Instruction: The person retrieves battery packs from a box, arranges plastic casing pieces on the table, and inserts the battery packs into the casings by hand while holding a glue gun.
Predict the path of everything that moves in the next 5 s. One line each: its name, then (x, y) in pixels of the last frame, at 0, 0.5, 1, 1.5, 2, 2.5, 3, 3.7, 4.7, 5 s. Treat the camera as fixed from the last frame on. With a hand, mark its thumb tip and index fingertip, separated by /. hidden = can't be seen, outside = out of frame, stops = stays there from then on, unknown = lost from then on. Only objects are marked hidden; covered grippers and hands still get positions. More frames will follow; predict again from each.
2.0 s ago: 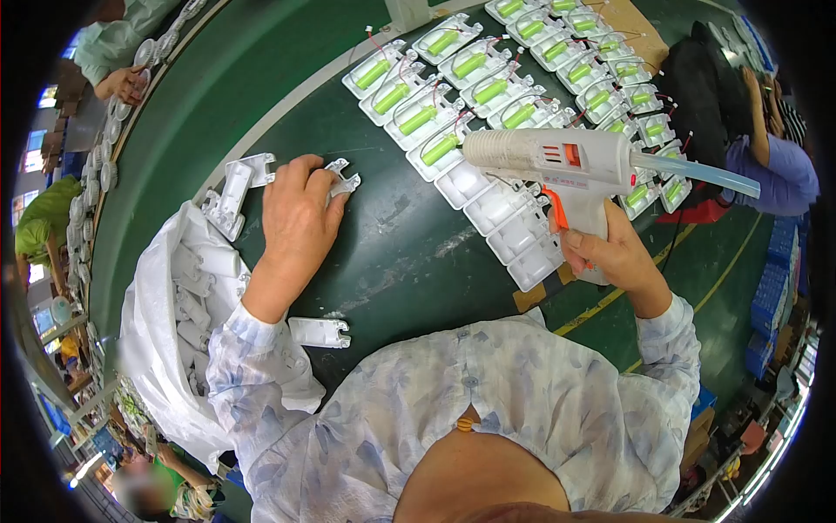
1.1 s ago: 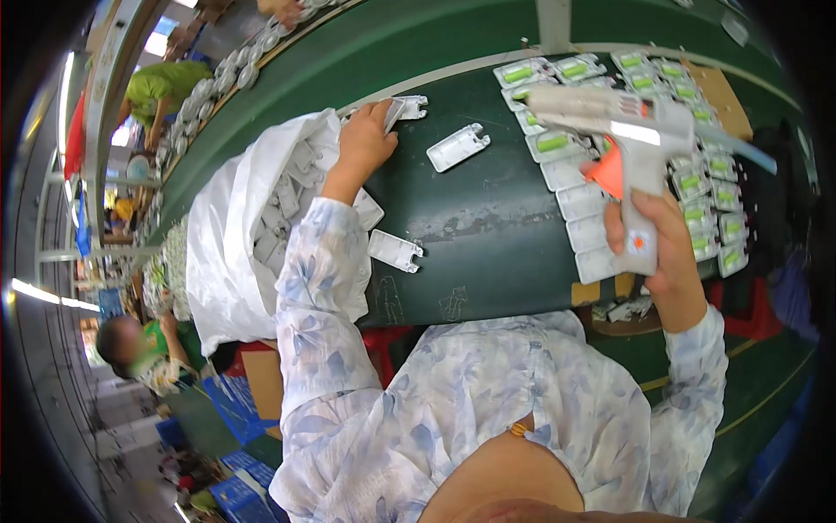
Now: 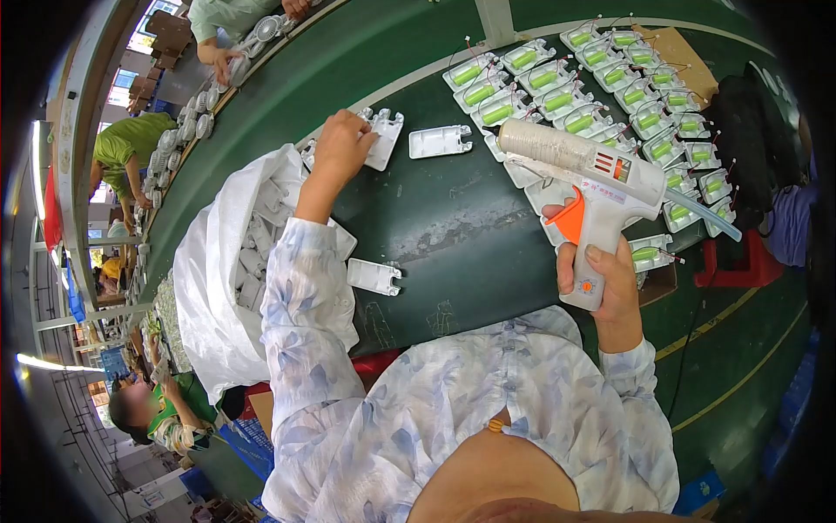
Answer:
white hot glue gun with orange trigger: (604, 180) (610, 182) (610, 177) (610, 174) (617, 172) (623, 179) (596, 180) (592, 191) (607, 179) (596, 180)
white plastic casing: (440, 141) (446, 151) (455, 174) stops
white plastic casing: (383, 140) (431, 127) (439, 148) stops
white plastic casing: (355, 123) (353, 131) (357, 125) (431, 123) stops
white plastic casing: (311, 154) (311, 154) (311, 154) (311, 154) (339, 138) (407, 112) (415, 103) stops
bunch of green battery packs: hidden hidden hidden hidden hidden hidden (339, 413) (346, 398) (353, 391) (335, 421)
left hand: (371, 135)/(364, 130) (429, 132)/(421, 114) (363, 129)/(359, 120) (420, 133)/(422, 130) (355, 153)/(343, 156) (366, 164)/(373, 156) (310, 423)/(312, 421) (366, 392)/(341, 393) (368, 393)/(365, 393) (337, 424)/(337, 424)
right hand: (595, 246)/(564, 204) (604, 243)/(575, 199) (602, 241)/(579, 195) (599, 237)/(578, 194) (604, 235)/(584, 191) (628, 238)/(603, 214) (603, 234)/(582, 177) (598, 244)/(583, 183) (615, 239)/(595, 185) (600, 234)/(581, 173)

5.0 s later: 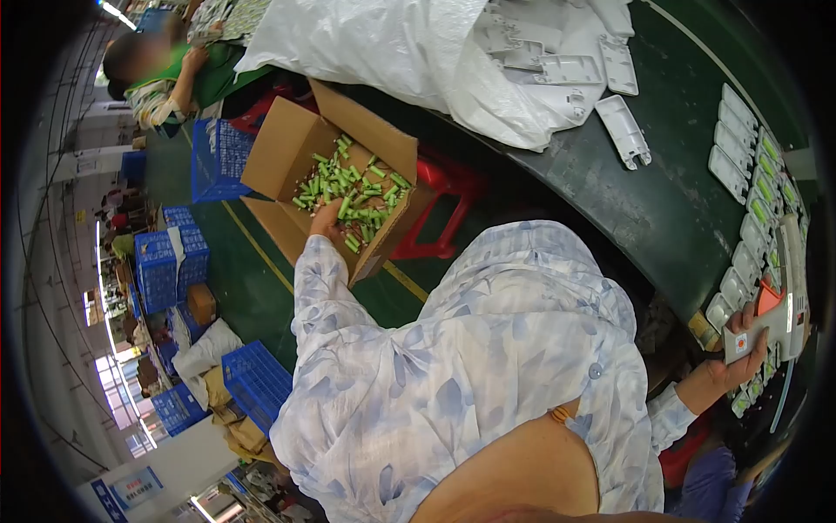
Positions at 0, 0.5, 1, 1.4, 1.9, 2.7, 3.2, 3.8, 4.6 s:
white hot glue gun with orange trigger: (784, 307) (783, 310) (789, 329) (782, 333) (786, 330) (771, 340) (764, 320) (766, 336) (768, 333)
bunch of green battery packs: (342, 194) (310, 200) (337, 46) (684, 90) (708, 104) stops
green battery pack with wire: hidden hidden hidden hidden hidden (736, 78) (752, 225) (752, 231) (752, 238)
left hand: (340, 198)/(338, 197) (300, 197)/(295, 192) (313, 57)/(320, 9) (702, 92)/(698, 72) (723, 103)/(722, 99) (750, 71)/(752, 73) (767, 214)/(768, 212) (761, 245)/(769, 253) (781, 223)/(790, 230)
right hand: (762, 330)/(777, 291) (759, 332)/(768, 293) (767, 347)/(774, 305) (760, 359)/(763, 315) (768, 351)/(771, 313) (749, 361)/(752, 332) (745, 341)/(744, 326) (747, 354)/(746, 330) (747, 348)/(748, 326)

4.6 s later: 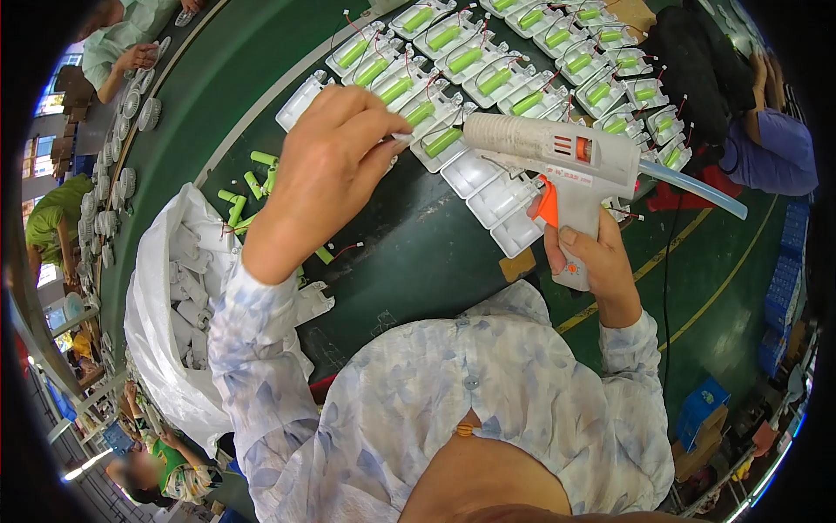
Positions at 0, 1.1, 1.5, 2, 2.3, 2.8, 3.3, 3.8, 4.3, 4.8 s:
white hot glue gun with orange trigger: (572, 161) (587, 180) (601, 195) (585, 204) (595, 201) (604, 209) (600, 196) (600, 207) (622, 209) (614, 212)
green battery pack with wire: (323, 254) (325, 256) (404, 249) hidden hidden hidden (475, 166) stops
green battery pack with wire: hidden hidden hidden hidden hidden hidden hidden hidden (306, 218) (388, 239)
left hand: (388, 146)/(399, 128) (338, 259)/(333, 226) (394, 258)/(393, 253) (407, 259)/(414, 250) (424, 235)/(424, 227) (487, 155)/(484, 147) (438, 169)/(448, 140) (312, 214)/(308, 197) (305, 222)/(301, 204) (388, 255)/(389, 244)
right hand: (564, 231)/(543, 206) (591, 248)/(560, 198) (601, 267)/(579, 226) (586, 275)/(563, 245) (589, 268)/(572, 243) (599, 278)/(576, 240) (591, 266)/(572, 226) (595, 273)/(576, 237) (611, 284)/(588, 220) (608, 293)/(583, 230)

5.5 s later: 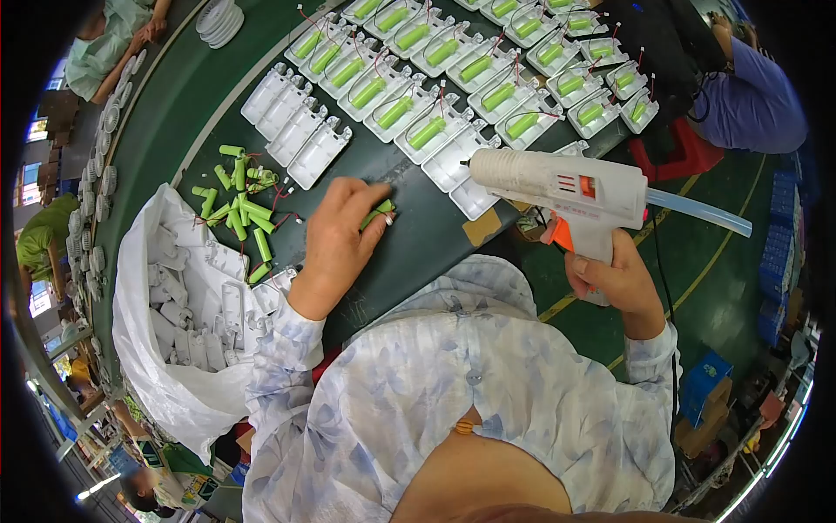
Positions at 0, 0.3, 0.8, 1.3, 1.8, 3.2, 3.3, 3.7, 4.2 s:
white hot glue gun with orange trigger: (579, 195) (560, 195) (572, 194) (582, 205) (578, 190) (592, 207) (604, 220) (590, 235) (599, 238)
green battery pack with wire: (378, 213) (399, 197) (438, 170) (447, 163) (455, 158) stops
green battery pack with wire: hidden hidden hidden hidden (270, 207) (254, 210) (324, 254) hidden hidden
left hand: (385, 217)/(382, 189) (387, 213)/(389, 203) (433, 156)/(442, 147) (457, 149)/(469, 140) (427, 124)/(429, 98) (282, 237)/(277, 234) (312, 255)/(300, 259) (399, 227)/(391, 221) (391, 232)/(390, 220)
right hand: (577, 263)/(557, 230) (563, 261)/(547, 236) (569, 261)/(552, 229) (574, 273)/(557, 234) (569, 253)/(553, 215) (587, 269)/(563, 227) (593, 279)/(575, 242) (585, 291)/(569, 254) (592, 292)/(575, 262)

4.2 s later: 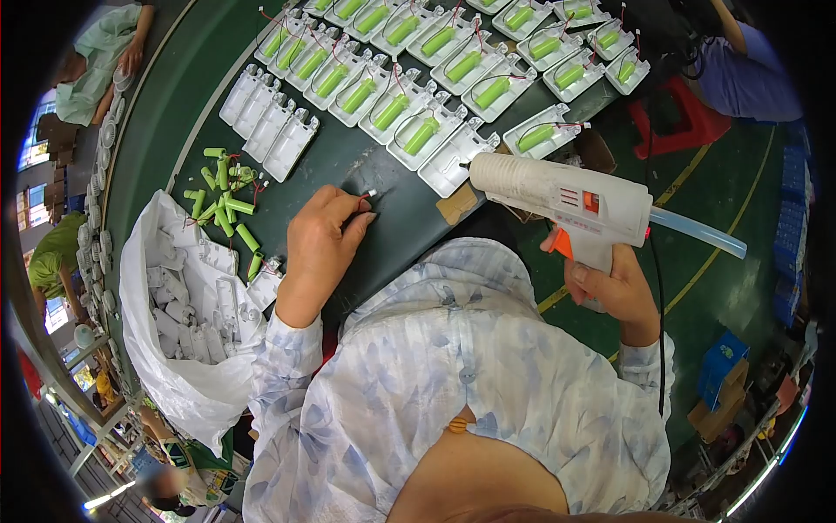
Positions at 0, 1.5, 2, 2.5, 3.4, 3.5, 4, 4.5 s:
white hot glue gun with orange trigger: (583, 209) (590, 208) (583, 213) (599, 233) (598, 218) (600, 218) (587, 154) (542, 154)
white casing with green battery: (538, 135) (538, 135) (538, 135) (558, 133) (544, 111) stops
left hand: (361, 217)/(359, 205) (410, 144)/(418, 131) (426, 132)/(437, 113) (557, 142)/(566, 113) (527, 83)/(523, 60) (495, 59)/(491, 35) (380, 191)/(324, 116) (332, 136)/(282, 75)
right hand: (577, 271)/(558, 237) (579, 266)/(563, 227) (577, 270)/(561, 233) (607, 291)/(571, 251) (610, 274)/(569, 236) (611, 275)/(568, 235) (586, 219)/(547, 163) (527, 230)/(490, 168)

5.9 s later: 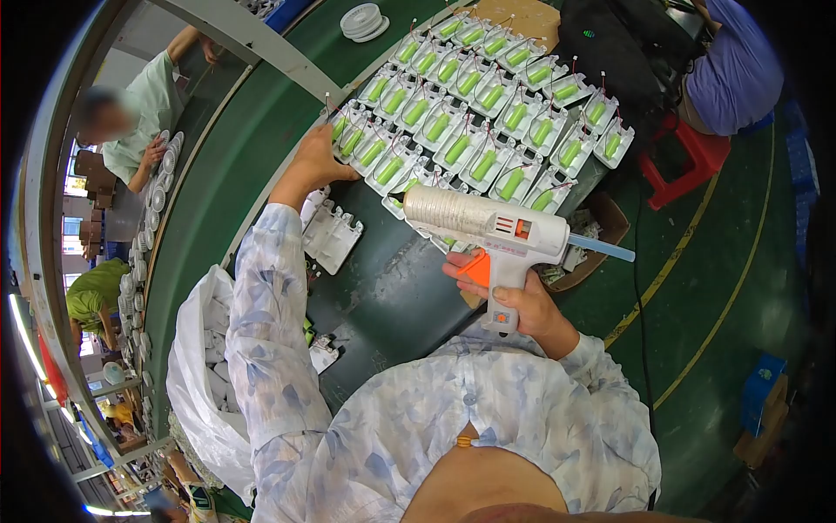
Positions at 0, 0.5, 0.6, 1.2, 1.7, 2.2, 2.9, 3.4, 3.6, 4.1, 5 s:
white hot glue gun with orange trigger: (503, 235) (505, 238) (516, 237) (565, 225) (557, 220) (464, 243) (327, 149) (302, 149) (303, 149) (304, 153) (310, 156)
green battery pack with wire: hidden hidden hidden (484, 249) (484, 252) hidden hidden (447, 254) stops
tangled pair of green battery packs: hidden hidden hidden hidden hidden hidden (289, 263) (250, 281) (256, 256) (260, 237) (277, 241)
white plastic casing: (402, 197) (402, 197) (402, 197) (418, 184) (417, 185) (403, 193) hidden hidden hidden hidden hidden
white plastic casing: hidden hidden hidden (471, 223) (474, 224) hidden hidden (390, 241) (390, 241) (390, 241) hidden
white plastic casing: hidden hidden hidden (486, 252) (487, 254) hidden hidden (451, 255) stops
left hand: (353, 176)/(336, 129) (348, 172)/(317, 129) (374, 211)/(336, 173) (440, 184)/(383, 178) (436, 191)/(385, 177) (316, 228)/(298, 206) (286, 265)/(289, 254) (243, 286)/(248, 270) (249, 254)/(257, 245) (247, 225)/(264, 216) (274, 242)/(281, 226)
right hand: (496, 293)/(471, 243) (498, 294)/(472, 244) (511, 295)/(477, 250) (547, 277)/(527, 229) (546, 274)/(523, 224) (458, 303)/(438, 258) (343, 211)/(337, 183) (324, 199)/(324, 179) stops

